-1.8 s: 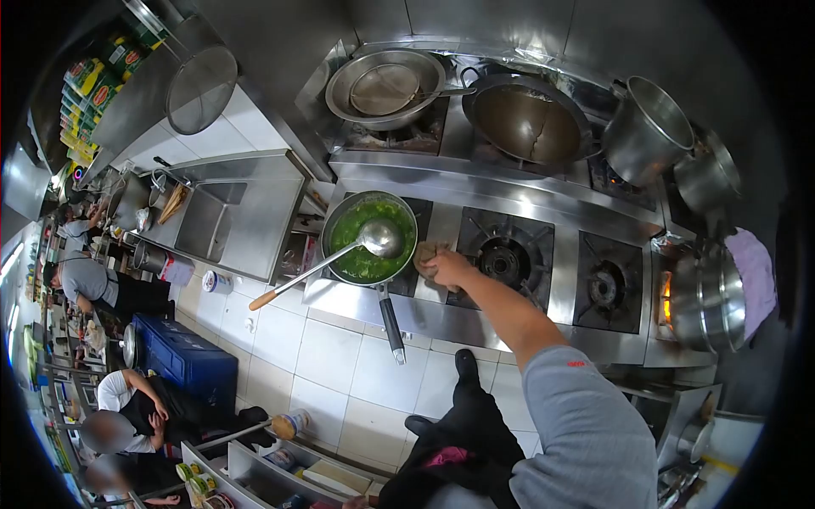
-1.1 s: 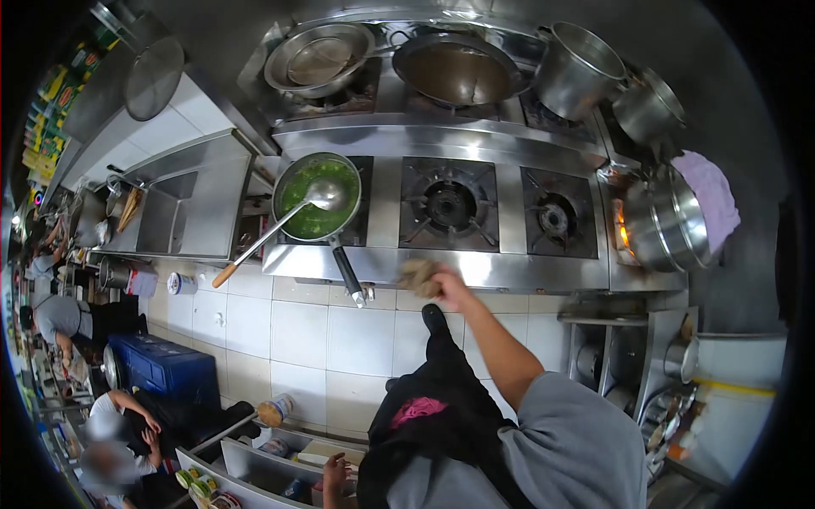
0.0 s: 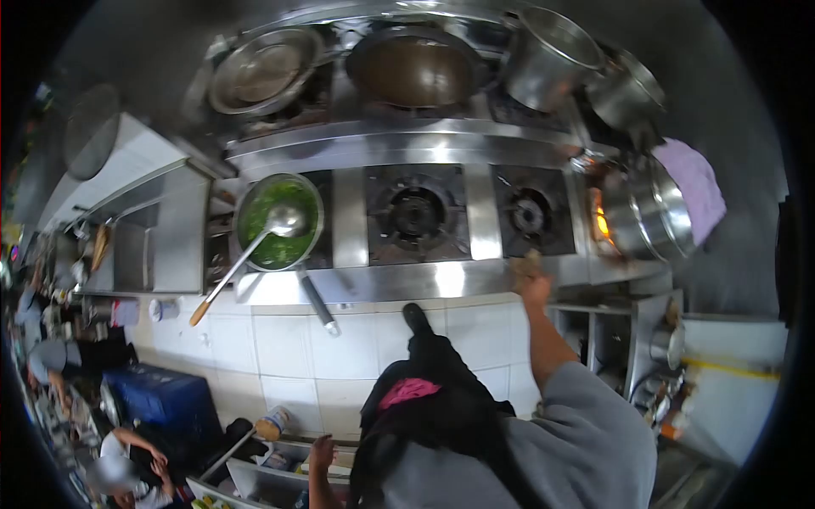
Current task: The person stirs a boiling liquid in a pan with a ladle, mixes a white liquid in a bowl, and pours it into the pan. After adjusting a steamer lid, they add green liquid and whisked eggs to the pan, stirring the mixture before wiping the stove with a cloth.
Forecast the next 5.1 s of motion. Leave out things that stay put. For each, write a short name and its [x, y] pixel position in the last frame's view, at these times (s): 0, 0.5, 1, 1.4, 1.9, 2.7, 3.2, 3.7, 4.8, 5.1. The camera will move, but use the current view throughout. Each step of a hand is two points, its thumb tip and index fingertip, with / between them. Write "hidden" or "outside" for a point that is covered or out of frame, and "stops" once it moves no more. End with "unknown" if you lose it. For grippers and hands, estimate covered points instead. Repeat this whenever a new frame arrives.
brown cloth: [526, 267] [508, 264] stops
steel ladle with wooden handle: [252, 248] [250, 252] [252, 257] [247, 253] [272, 259] [239, 268] [262, 286] [231, 273] [299, 408] [349, 475]
saucepan with black handle: [279, 223] [279, 223] [279, 223] [279, 223] [279, 223] [279, 223] [279, 223] [279, 223] [262, 304] [285, 401]
left hand: [329, 436]/[328, 430] [220, 309]/[203, 285] [231, 328]/[225, 318] [239, 310]/[232, 297] [249, 318]/[242, 299] [235, 312]/[231, 299] [241, 324]/[256, 322] [226, 325]/[218, 306] [338, 469]/[323, 450] outside/[389, 502]
right hand: [522, 276]/[527, 265] [509, 276]/[523, 254] [467, 418]/[469, 416] [451, 388]/[450, 385] [425, 352]/[425, 349] [318, 308]/[317, 310] [306, 294]/[303, 294] [332, 295]/[316, 312] [370, 352]/[374, 343] [403, 411]/[404, 399]

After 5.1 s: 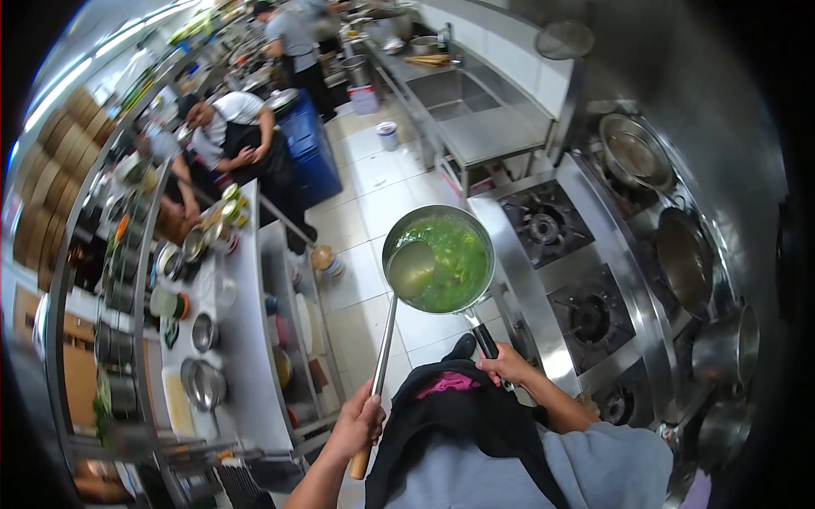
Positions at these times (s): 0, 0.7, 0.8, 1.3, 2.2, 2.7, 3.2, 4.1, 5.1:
steel ladle with wooden handle: [387, 333] [317, 409] [312, 407] [278, 434] outside [259, 504] [260, 477] [210, 325] [179, 293]
saucepan with black handle: [438, 260] [327, 321] [318, 321] [282, 356] [252, 407] [246, 362] [237, 309] [224, 278] [233, 256]
left hand: [379, 395]/[378, 377] [339, 458]/[338, 445] [331, 454]/[334, 442] [296, 485]/[306, 467] outside outside/[271, 504] outside [217, 360]/[222, 354] [168, 327]/[179, 316]
right hand: [477, 361]/[488, 358] [417, 373]/[424, 363] [409, 365]/[415, 355] [366, 366]/[367, 355] [309, 437]/[309, 428] [297, 405]/[300, 395] [290, 314]/[291, 305] [270, 304]/[273, 296] [276, 280]/[280, 271]

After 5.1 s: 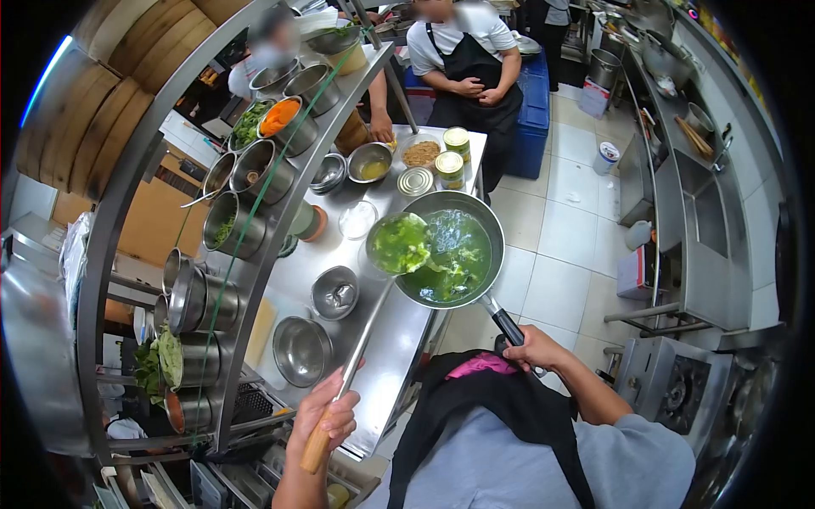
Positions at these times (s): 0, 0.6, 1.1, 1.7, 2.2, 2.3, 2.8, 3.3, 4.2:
steel ladle with wooden handle: [371, 321] [338, 311] [350, 311] [423, 296] [433, 320] [440, 324] [369, 314] [347, 311] [400, 291]
saucepan with black handle: [444, 251] [449, 242] [466, 239] [456, 240] [460, 234] [461, 237] [454, 243] [459, 239] [461, 251]
left hand: [336, 376]/[359, 360] [324, 350]/[335, 344] [356, 368]/[340, 341] [371, 362]/[376, 330] [412, 372]/[414, 352] [416, 368]/[432, 352] [336, 371]/[357, 354] [353, 361]/[348, 341] [350, 347]/[361, 320]
right hand: [504, 353]/[516, 348] [500, 339]/[510, 334] [512, 343]/[522, 338] [511, 343]/[522, 338] [503, 335]/[509, 331] [504, 338]/[510, 334] [506, 347]/[516, 344] [508, 342]/[516, 337] [517, 351]/[525, 346]

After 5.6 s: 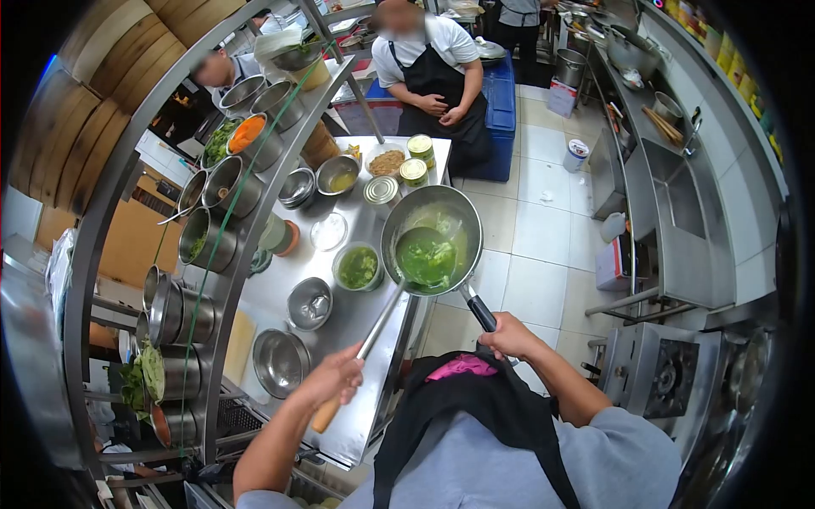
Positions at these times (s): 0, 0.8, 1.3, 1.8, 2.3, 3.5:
steel ladle with wooden handle: [387, 312] [317, 313] [321, 317] [377, 297] [367, 318] [312, 315]
saucepan with black handle: [432, 241] [421, 249] [433, 242] [414, 246] [417, 236] [438, 256]
left hand: [361, 360]/[364, 341] [296, 370]/[306, 355] [321, 376]/[307, 351] [320, 357]/[332, 331] [348, 380]/[344, 352] [318, 364]/[315, 345]
right hand: [482, 337]/[488, 333] [480, 347]/[488, 342] [489, 340]/[497, 334] [484, 338]/[493, 332] [477, 336]/[485, 330] [484, 360]/[493, 356]

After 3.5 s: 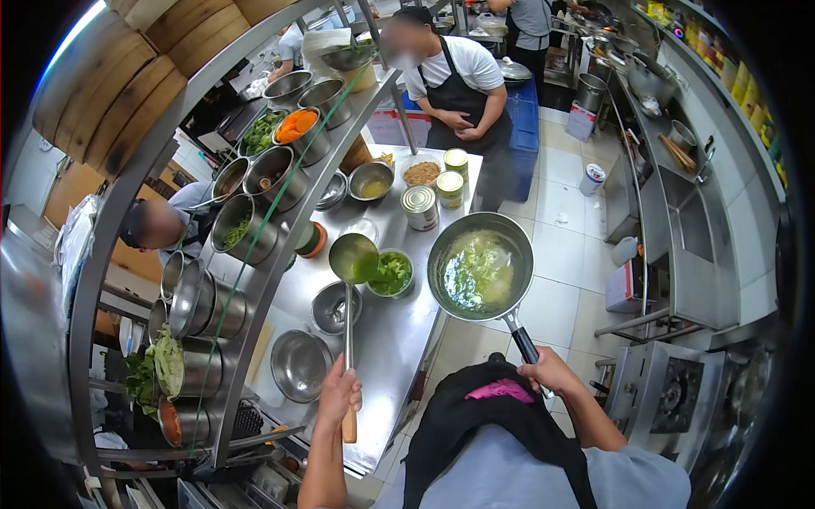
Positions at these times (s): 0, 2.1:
steel ladle with wooden handle: [349, 318] [714, 181]
saucepan with black handle: [480, 266] [701, 231]
right hand: [519, 368]/[528, 364] [681, 273]/[683, 280]

